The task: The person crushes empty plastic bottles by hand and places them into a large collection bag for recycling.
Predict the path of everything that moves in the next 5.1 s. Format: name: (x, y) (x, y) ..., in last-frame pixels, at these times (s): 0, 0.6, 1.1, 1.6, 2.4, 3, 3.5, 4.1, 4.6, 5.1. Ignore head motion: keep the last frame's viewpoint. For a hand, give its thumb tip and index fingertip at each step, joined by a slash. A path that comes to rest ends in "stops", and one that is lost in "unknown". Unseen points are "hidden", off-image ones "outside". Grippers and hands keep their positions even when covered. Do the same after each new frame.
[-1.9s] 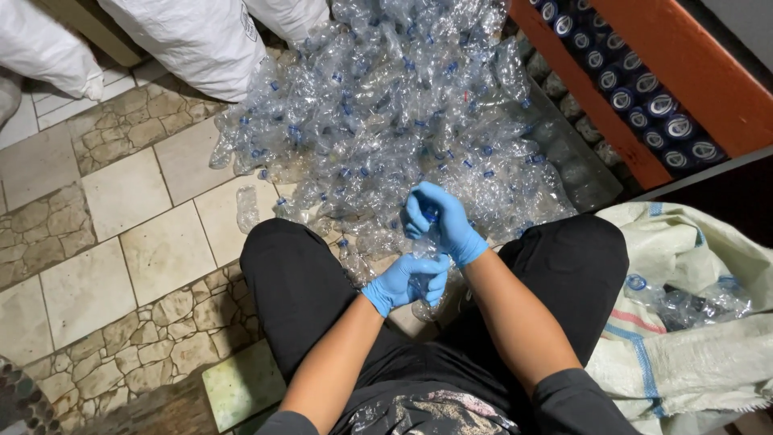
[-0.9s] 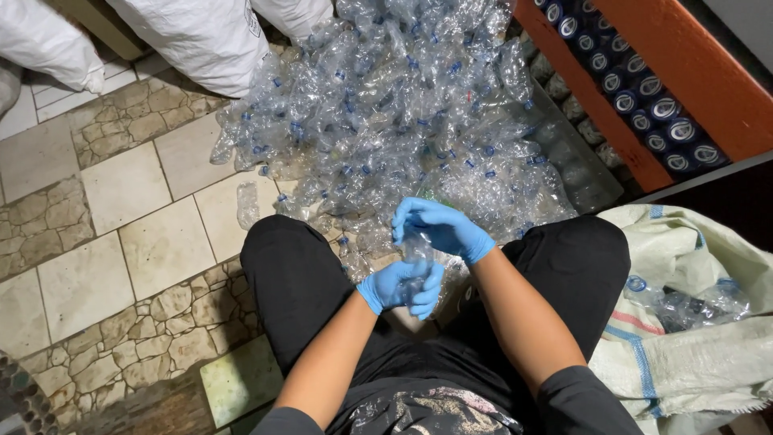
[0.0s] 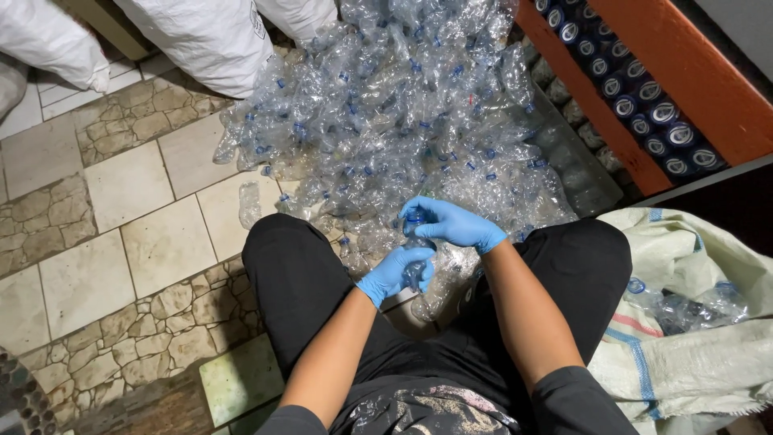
clear plastic bottle with blue neck ring: (415, 251) (409, 241) (404, 239) (407, 242) (403, 237) (402, 237) (387, 222) (415, 202) (493, 180) (697, 253)
left hand: (429, 250)/(429, 258) (420, 247)/(422, 242) (419, 246)/(422, 243) (408, 239)/(413, 240) (399, 230)/(401, 238) (402, 229)/(406, 223) (398, 210)/(399, 211) (412, 220)/(401, 202) (427, 238)/(425, 227) (430, 242)/(429, 236)
right hand: (416, 236)/(404, 213) (392, 231)/(395, 209) (392, 227)/(397, 211) (394, 230)/(398, 212) (394, 225)/(398, 211) (395, 223)/(395, 205) (401, 245)/(391, 203) (408, 220)/(416, 211) (472, 208)/(491, 182) (659, 269)/(687, 252)

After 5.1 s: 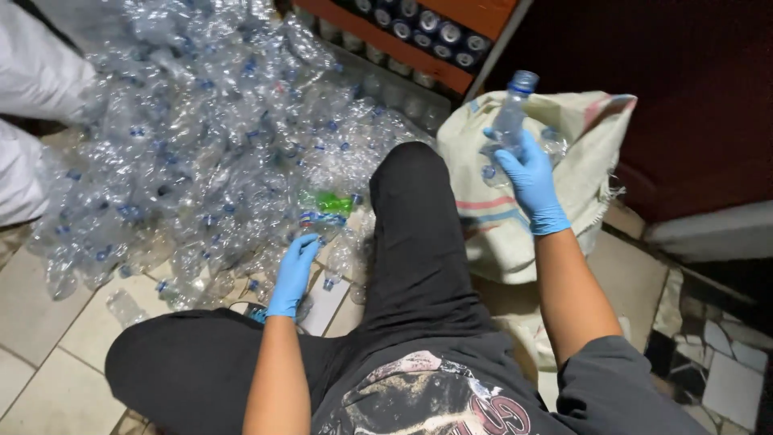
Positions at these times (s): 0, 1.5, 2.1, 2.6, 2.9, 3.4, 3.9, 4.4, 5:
pale woven sack with red and blue stripes: (525, 181) (537, 159) (535, 163) (521, 162) (520, 156) (513, 157) (506, 172) (530, 167) (530, 167)
left hand: (315, 243)/(314, 236) (473, 180)/(454, 177) (482, 146)/(490, 143) (446, 124)/(445, 126) (454, 120)/(433, 96) (478, 180)/(482, 153) (435, 149)/(431, 105) (220, 177)/(182, 151) (177, 191)/(142, 176)
right hand: (490, 153)/(501, 126) (500, 179)/(523, 144) (542, 175)/(560, 161) (558, 164)/(582, 151) (560, 165)/(578, 148) (517, 179)/(519, 147) (496, 168)/(507, 143) (374, 94)/(367, 66) (292, 211)/(292, 202)

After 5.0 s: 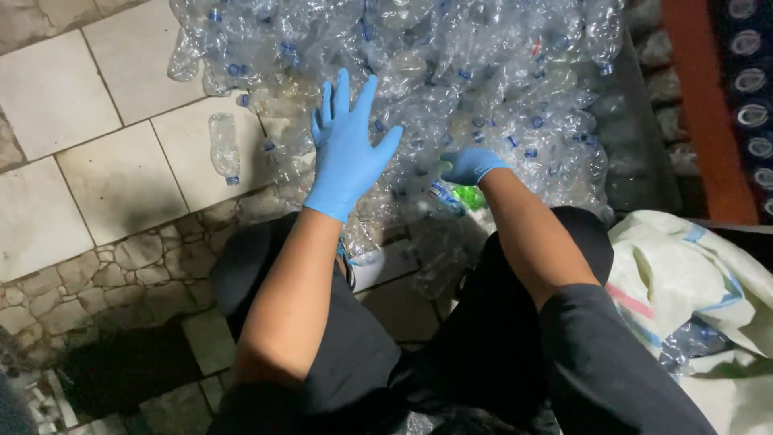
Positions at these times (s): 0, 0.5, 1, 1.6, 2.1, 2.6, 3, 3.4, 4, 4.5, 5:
clear plastic bottle with blue neck ring: hidden (421, 176) (425, 125) (436, 194) (468, 290) (453, 244) (451, 244) (451, 264) (461, 267) (460, 251) (448, 235)
left hand: (401, 129)/(375, 78) (412, 144)/(393, 95) (451, 159)/(418, 138) (436, 210)/(449, 195) (446, 263)/(491, 299) (473, 258)/(437, 227) (467, 279)/(445, 240) (461, 258)/(480, 254) (453, 254)/(476, 278) (472, 259)/(467, 255) (460, 255)/(454, 240)
right hand: (441, 174)/(444, 158) (428, 172)/(434, 168) (448, 156)/(450, 106) (484, 228)/(479, 210) (529, 223)/(468, 222) (446, 219)/(449, 221) (437, 205)/(445, 209) (493, 203)/(462, 203) (484, 206)/(452, 201) (471, 202)/(454, 209) (458, 209)/(449, 215)

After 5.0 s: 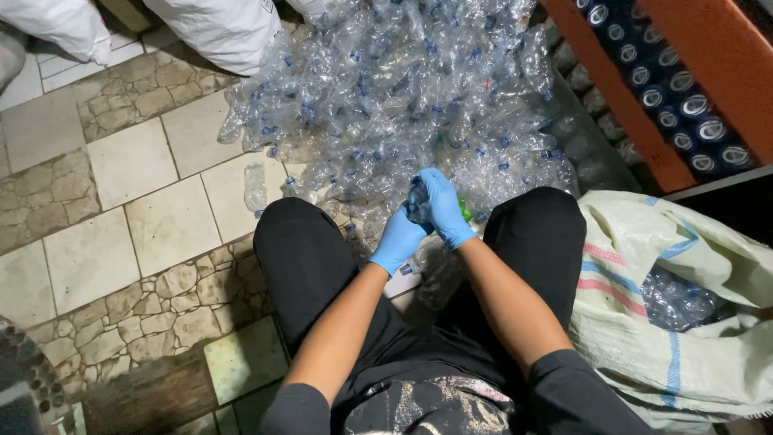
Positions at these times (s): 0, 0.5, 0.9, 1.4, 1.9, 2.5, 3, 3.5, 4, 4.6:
clear plastic bottle with blue neck ring: (419, 205) (414, 209) (414, 214) (424, 232) (424, 241) (415, 227) stops
left hand: (432, 227)/(427, 218) (425, 217)/(418, 212) (430, 228)/(425, 236) (410, 220)/(428, 259) (419, 227)/(437, 247) (436, 221)/(428, 231) (377, 191)/(416, 210) (411, 192)/(415, 202) (421, 198)/(419, 212) (424, 200)/(418, 212)
right hand: (421, 175)/(416, 182) (417, 178)/(414, 185) (419, 180)/(414, 186) (457, 218)/(423, 184) (450, 223)/(414, 208) (427, 201)/(408, 196) (410, 204)/(409, 198) (407, 194)/(420, 198) (407, 198)/(419, 204) (409, 202)/(422, 206)

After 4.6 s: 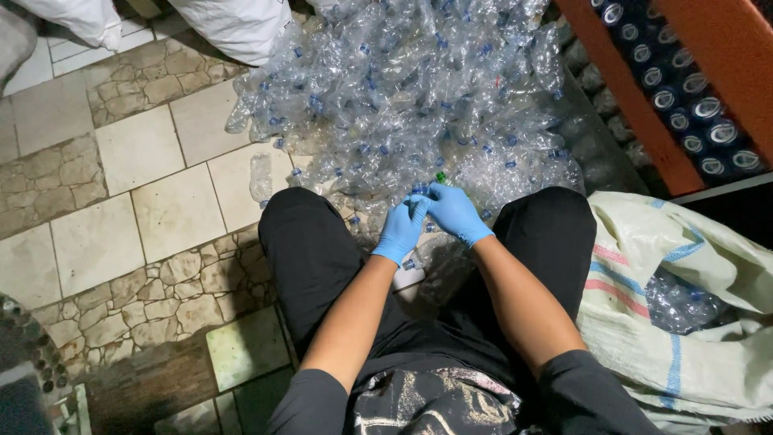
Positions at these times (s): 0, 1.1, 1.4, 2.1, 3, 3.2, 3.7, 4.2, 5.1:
clear plastic bottle with blue neck ring: (423, 221) (415, 214) (418, 216) (423, 207) (526, 159) (618, 165) outside (698, 295) hidden
left hand: (431, 198)/(424, 210) (411, 189)/(419, 206) (416, 189)/(433, 207) (430, 209)/(422, 196) (435, 211)/(438, 207) (434, 212)/(445, 207) (434, 205)/(441, 205) (428, 201)/(433, 203) (461, 237)/(463, 229)
right hand: (415, 199)/(428, 204) (415, 207)/(415, 186) (416, 205)/(417, 194) (421, 190)/(426, 176) (546, 143)/(562, 124) (665, 167)/(682, 140) outside outside (507, 107)/(517, 88)

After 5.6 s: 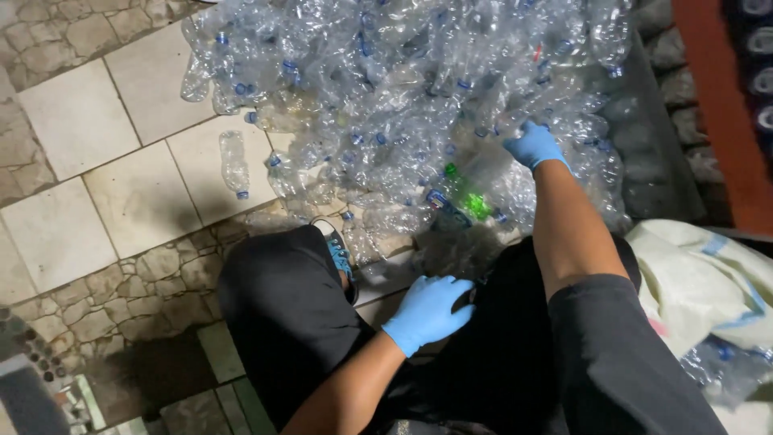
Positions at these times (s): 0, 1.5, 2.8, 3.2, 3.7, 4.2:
clear plastic bottle with blue neck ring: (498, 162) (463, 244) (482, 291) (477, 286) (465, 284) (474, 326)
left hand: (471, 308)/(470, 287) (464, 288)/(428, 231) (478, 285)/(496, 305) (506, 318)/(492, 292) (477, 328)/(470, 300) (472, 344)/(487, 356)
right hand: (502, 141)/(522, 128) (481, 211)/(495, 212) (512, 235)/(469, 239) (471, 241)/(466, 237) (444, 245)/(450, 240) (515, 269)/(462, 279)

